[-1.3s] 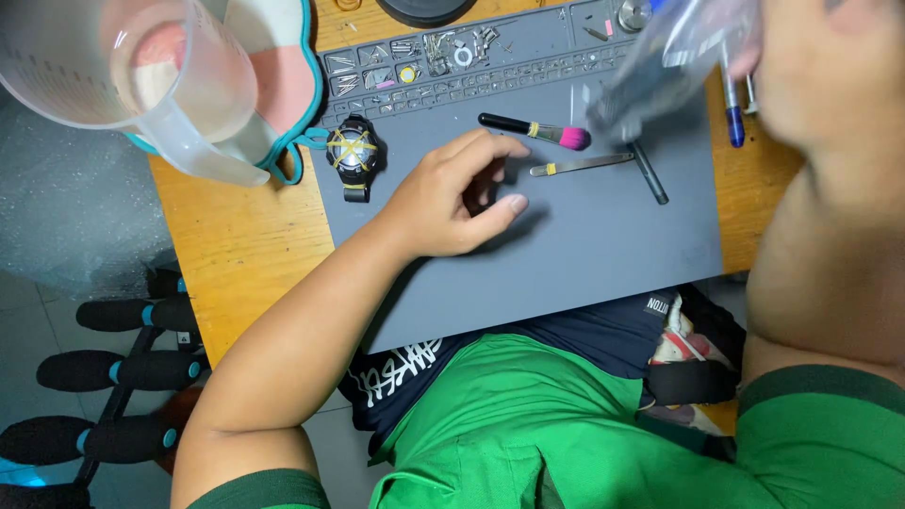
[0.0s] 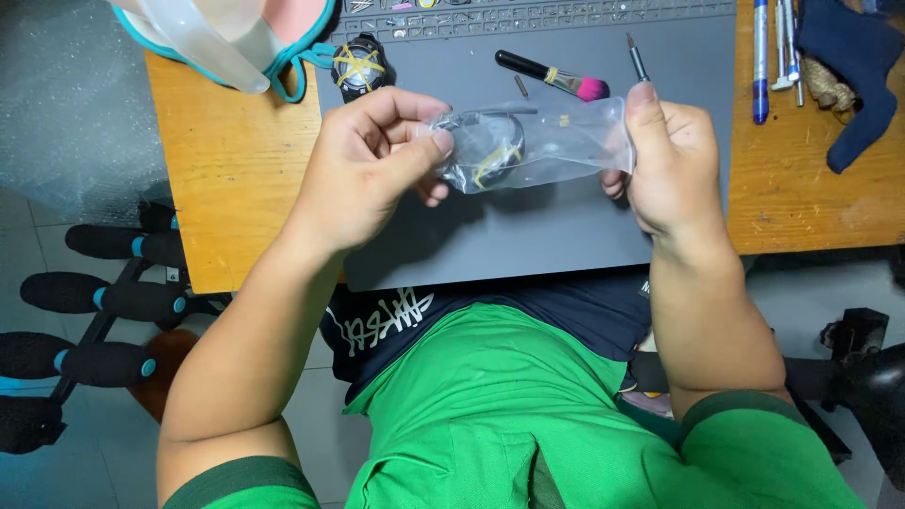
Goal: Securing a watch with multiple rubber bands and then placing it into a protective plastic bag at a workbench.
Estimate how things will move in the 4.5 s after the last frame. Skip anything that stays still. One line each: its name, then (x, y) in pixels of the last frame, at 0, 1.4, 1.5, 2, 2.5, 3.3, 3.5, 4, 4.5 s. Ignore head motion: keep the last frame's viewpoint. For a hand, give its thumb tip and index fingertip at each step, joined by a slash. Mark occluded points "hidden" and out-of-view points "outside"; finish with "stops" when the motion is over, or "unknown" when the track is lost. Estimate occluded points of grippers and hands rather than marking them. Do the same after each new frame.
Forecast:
clear plastic zip bag: (530, 144) (576, 152) (563, 192) (583, 209) (535, 138) (517, 151) (501, 175) (504, 142) (504, 123)
black watch with buckled strap and rubber bands: (484, 148) hidden hidden (567, 200) (546, 182) (507, 150) (484, 186) (498, 165) (499, 149)
left hand: (445, 142)/(444, 120) (577, 103)/(556, 110) (593, 78)/(580, 94) (576, 302)/(614, 225) (607, 131)/(510, 141) (560, 85)/(508, 78) (575, 76)/(490, 68) (526, 142)/(517, 129) (500, 71)/(470, 96)
right hand: (642, 84)/(615, 158) (539, 124)/(527, 119) (545, 119)/(532, 111) (575, 95)/(554, 124) (526, 125)/(480, 113) (529, 116)/(487, 116) (514, 128)/(494, 146) (531, 121)/(512, 144) (542, 116)/(482, 123)

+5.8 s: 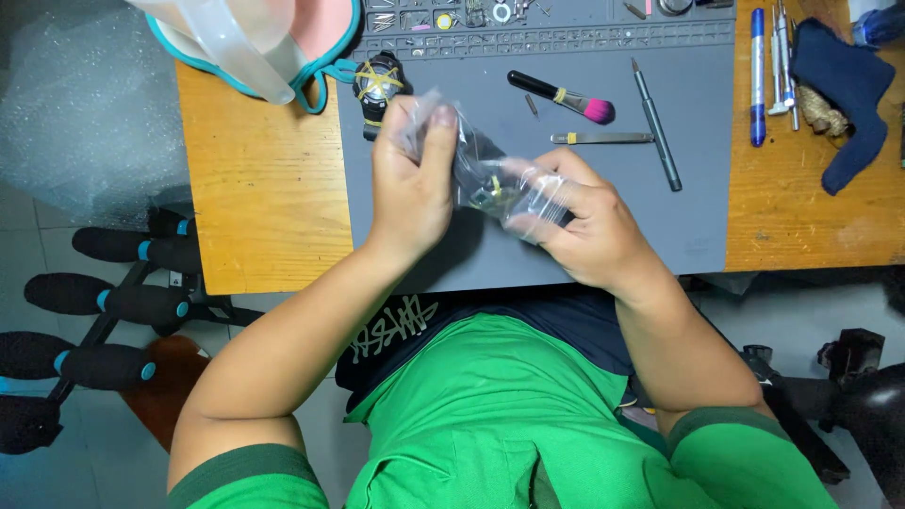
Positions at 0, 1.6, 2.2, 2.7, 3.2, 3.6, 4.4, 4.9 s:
clear plastic zip bag: (481, 173) (464, 198) stops
black watch with buckled strap and rubber bands: (495, 187) (516, 105) (493, 73) (420, 53) (501, 183) (499, 176) (493, 116) (474, 99)
black brush with pink bristles: (560, 96) (560, 96) (560, 96) (560, 96) (543, 100) (594, 95) (618, 103) (618, 103)
metal tweezers with yellow band: (601, 139) (601, 139) (601, 139) (599, 143) (597, 147) (596, 149) (658, 159) (658, 159)
dark gray precision screwdriver: (656, 126) (656, 126) (656, 126) (667, 115) (677, 106) (683, 99) (729, 106) (729, 106)
left hand: (447, 113)/(439, 130) (507, 107)/(507, 50) (491, 72)/(477, 19) (414, 42)/(395, 3) (495, 170)/(524, 151) (486, 171)/(516, 144) (488, 112)/(500, 63) (445, 86)/(474, 26)

